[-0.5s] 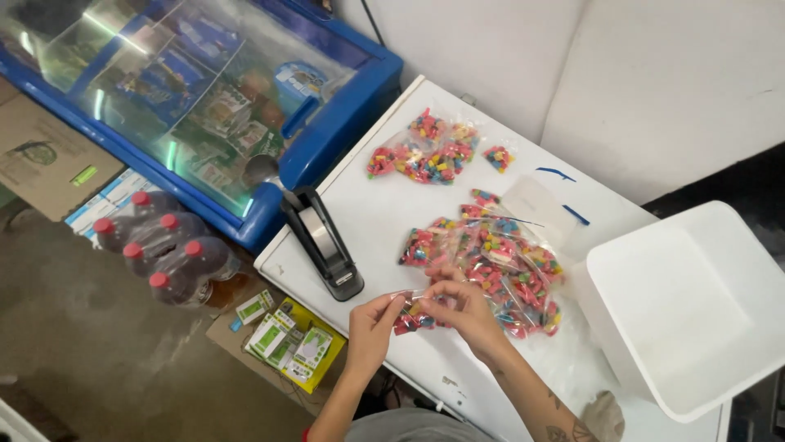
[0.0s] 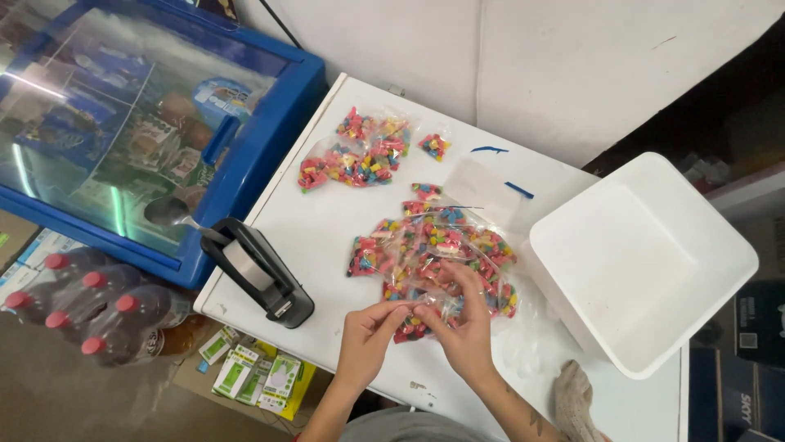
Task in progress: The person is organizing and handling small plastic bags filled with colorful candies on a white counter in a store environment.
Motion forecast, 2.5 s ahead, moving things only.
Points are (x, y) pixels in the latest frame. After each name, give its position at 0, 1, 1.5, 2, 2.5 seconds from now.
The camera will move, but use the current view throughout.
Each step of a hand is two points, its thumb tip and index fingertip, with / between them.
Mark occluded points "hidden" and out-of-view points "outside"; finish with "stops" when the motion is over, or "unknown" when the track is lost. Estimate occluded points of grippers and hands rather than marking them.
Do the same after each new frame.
small clear bag of colorful candies: (415, 322) (445, 309) (451, 305) (446, 300) (433, 230)
left hand: (406, 307)/(419, 303) (435, 297)/(448, 293) (441, 291)/(455, 281) (441, 283)/(451, 284) (382, 301)/(388, 296)
right hand: (419, 305)/(434, 278) (451, 303)/(453, 290) (462, 287)/(457, 290) (450, 285)/(447, 277) (421, 214)/(418, 217)

